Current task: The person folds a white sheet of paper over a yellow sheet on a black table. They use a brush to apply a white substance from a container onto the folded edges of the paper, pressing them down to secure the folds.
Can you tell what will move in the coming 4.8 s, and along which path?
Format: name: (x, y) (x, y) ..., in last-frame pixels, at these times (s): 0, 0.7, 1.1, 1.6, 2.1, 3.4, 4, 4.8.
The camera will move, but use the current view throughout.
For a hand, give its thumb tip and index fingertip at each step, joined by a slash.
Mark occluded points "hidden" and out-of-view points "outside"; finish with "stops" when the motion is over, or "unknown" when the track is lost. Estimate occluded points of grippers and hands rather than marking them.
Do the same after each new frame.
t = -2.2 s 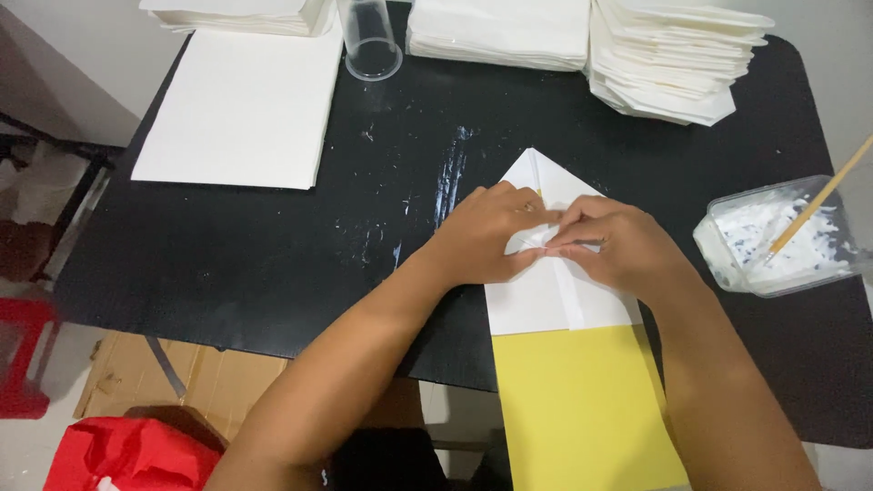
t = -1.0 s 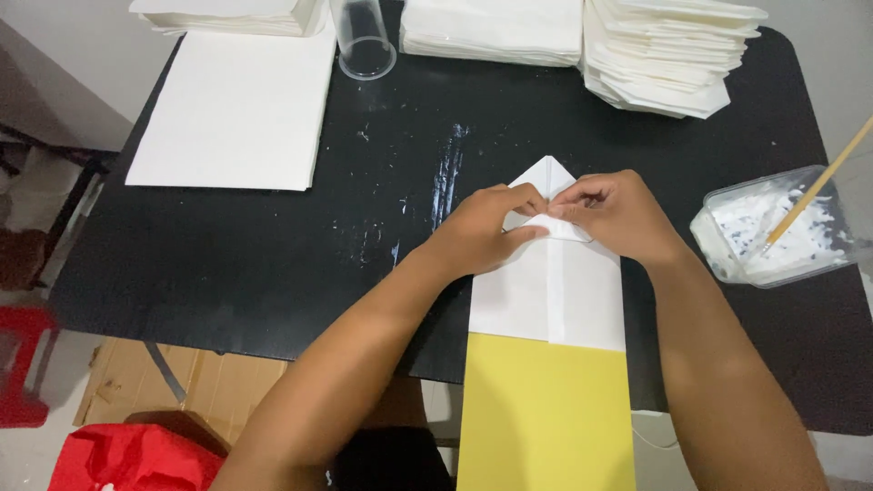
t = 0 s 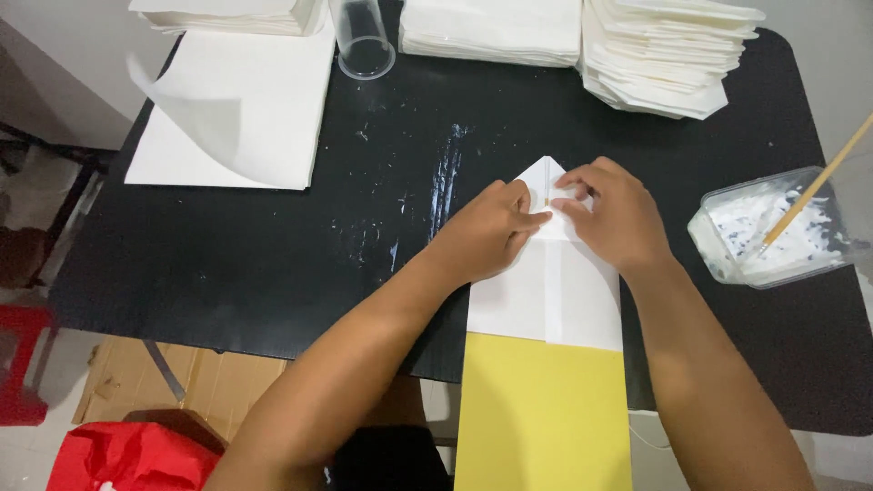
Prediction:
left hand: (535, 224)/(545, 224) (535, 222)/(517, 173) (534, 215)/(518, 173) (538, 222)/(518, 177) (564, 187)/(539, 159) (510, 178)/(524, 173) (522, 182)/(536, 180) (532, 235)/(535, 211)
right hand: (562, 203)/(560, 190) (561, 222)/(588, 182) (563, 221)/(587, 179) (564, 226)/(593, 174) (551, 224)/(573, 160) (548, 229)/(574, 171) (547, 219)/(558, 180) (549, 216)/(549, 204)

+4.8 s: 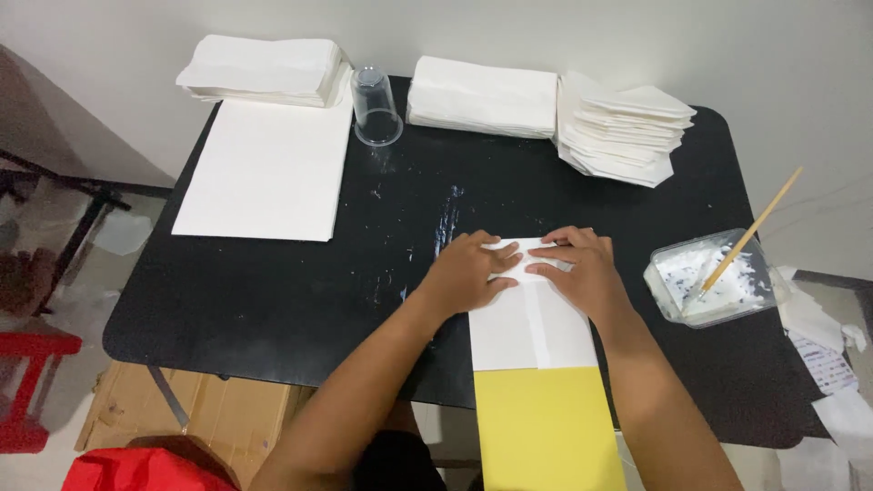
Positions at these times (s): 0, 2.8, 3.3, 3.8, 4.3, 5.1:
white paper folded around a yellow sheet: (535, 357) (535, 358) (496, 344) stops
wooden glue brush: (750, 232) (750, 232) (758, 238) (848, 254) (826, 274) (811, 276)
left hand: (517, 281)/(519, 261) (513, 282)/(526, 260) (514, 281)/(535, 254) (513, 307)/(517, 252) (519, 306)/(510, 250) (503, 276)/(512, 272)
right hand: (531, 265)/(530, 255) (802, 243)/(798, 244) (747, 226)/(755, 238) (858, 239)/(863, 247) (836, 268)/(835, 273) (866, 276)/(866, 283)

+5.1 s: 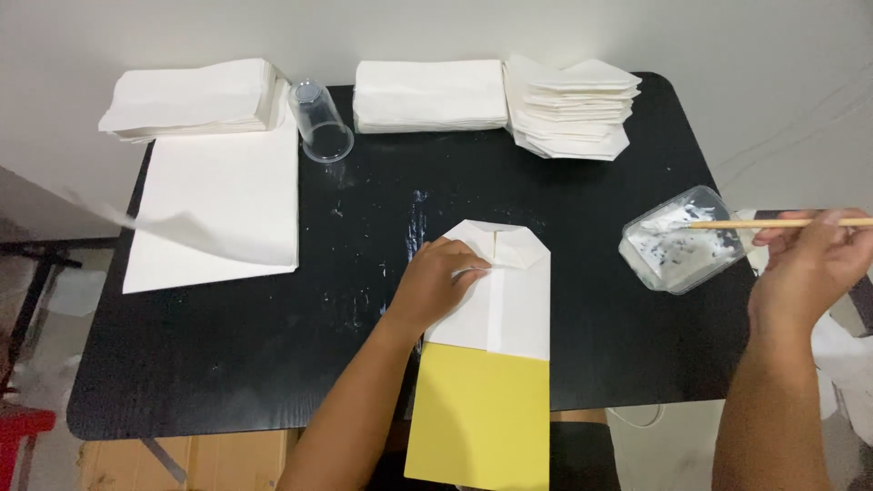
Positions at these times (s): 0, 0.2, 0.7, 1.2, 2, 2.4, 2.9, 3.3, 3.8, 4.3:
wooden glue brush: (777, 222) (719, 215) (594, 206) (589, 215) (615, 219) (639, 243) (646, 249) (644, 239) (651, 232) (643, 231)
left hand: (483, 272)/(491, 266) (474, 272)/(479, 268) (466, 276)/(463, 264) stops
right hand: (827, 212)/(827, 219) (739, 196)/(753, 199) (567, 211)/(574, 202) (562, 219)/(566, 212) (584, 221)/(592, 217) (619, 237)/(629, 234) (617, 247)/(627, 244) (621, 240)/(629, 231) (622, 229)/(632, 228) (625, 225)/(634, 225)

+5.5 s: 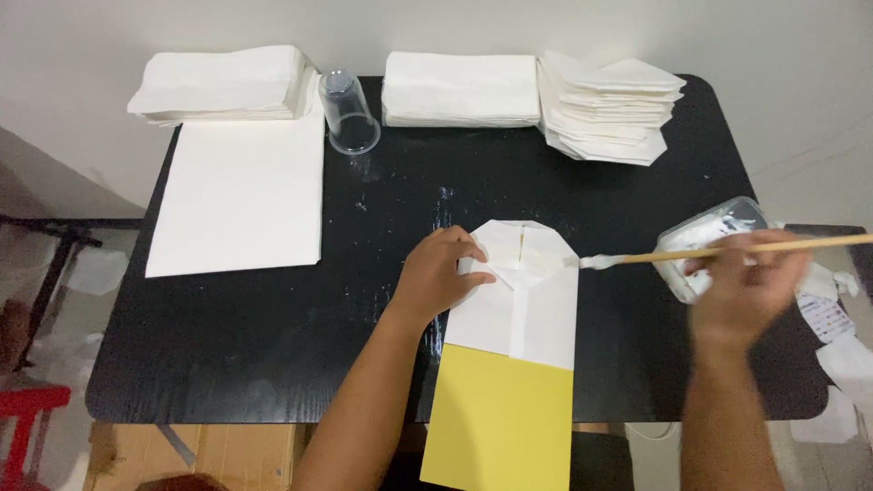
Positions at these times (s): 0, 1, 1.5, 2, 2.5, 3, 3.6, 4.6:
wooden glue brush: (730, 250) (784, 191) stops
left hand: (493, 280)/(483, 261) (511, 269)/(501, 249) (512, 260)/(520, 242) (498, 279)/(496, 264) (503, 280)/(492, 267) (505, 280)/(494, 269) (525, 288)/(516, 254) (523, 295)/(515, 250)
right hand: (740, 234)/(760, 241) (662, 238)/(683, 220) (544, 278)/(543, 260) (545, 279)/(543, 273) (553, 277)/(551, 281) (549, 280)/(539, 263) (547, 275)/(533, 255) outside/(497, 434)

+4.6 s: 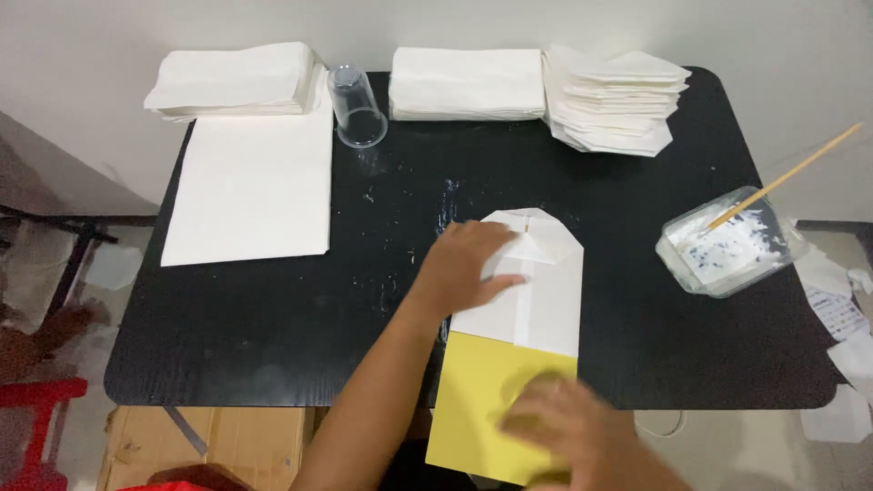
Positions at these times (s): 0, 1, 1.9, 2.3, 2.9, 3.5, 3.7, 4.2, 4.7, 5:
white paper folded around a yellow sheet: (514, 336) (535, 336) (536, 336) (537, 328) (534, 329) (532, 321) stops
wooden glue brush: (782, 179) (782, 179) (862, 203) (856, 211) (823, 203) (613, 149) (601, 156) (612, 160) (610, 168) (619, 166)
left hand: (523, 280)/(515, 236) (540, 286)/(532, 245) (521, 266)/(517, 233) (524, 263)/(511, 220) (537, 268)/(529, 223) (551, 285)/(535, 222) stops
right hand: (523, 488)/(498, 414) (813, 216)/(822, 220) (871, 197)/(872, 200) outside outside (578, 159)/(589, 151) (567, 167)/(577, 159) (573, 173)/(585, 159) (572, 179)/(581, 164) (578, 174)/(590, 161)

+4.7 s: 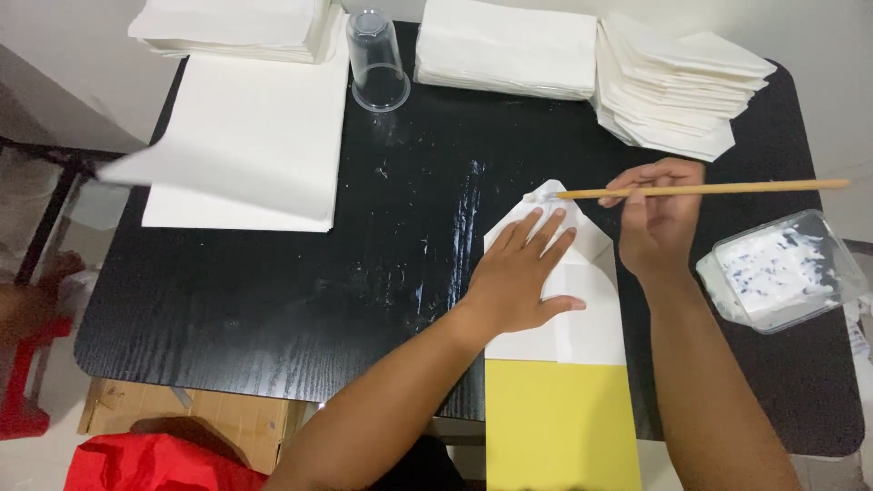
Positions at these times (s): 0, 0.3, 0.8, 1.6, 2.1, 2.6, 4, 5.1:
wooden glue brush: (696, 190) (707, 189) (693, 182) (695, 185) (696, 201) (699, 203) hidden outside
left hand: (589, 303)/(572, 231) (588, 303)/(571, 229) (584, 303)/(572, 226) (587, 304)/(568, 227) (587, 304)/(568, 228) (586, 304)/(568, 227) (586, 306)/(572, 226) (540, 253)/(512, 211)
right hand: (632, 189)/(644, 172) (640, 183)/(656, 169) (639, 179)/(649, 169) (638, 180)/(652, 169) (636, 191)/(648, 185) (632, 195)/(642, 191) unknown

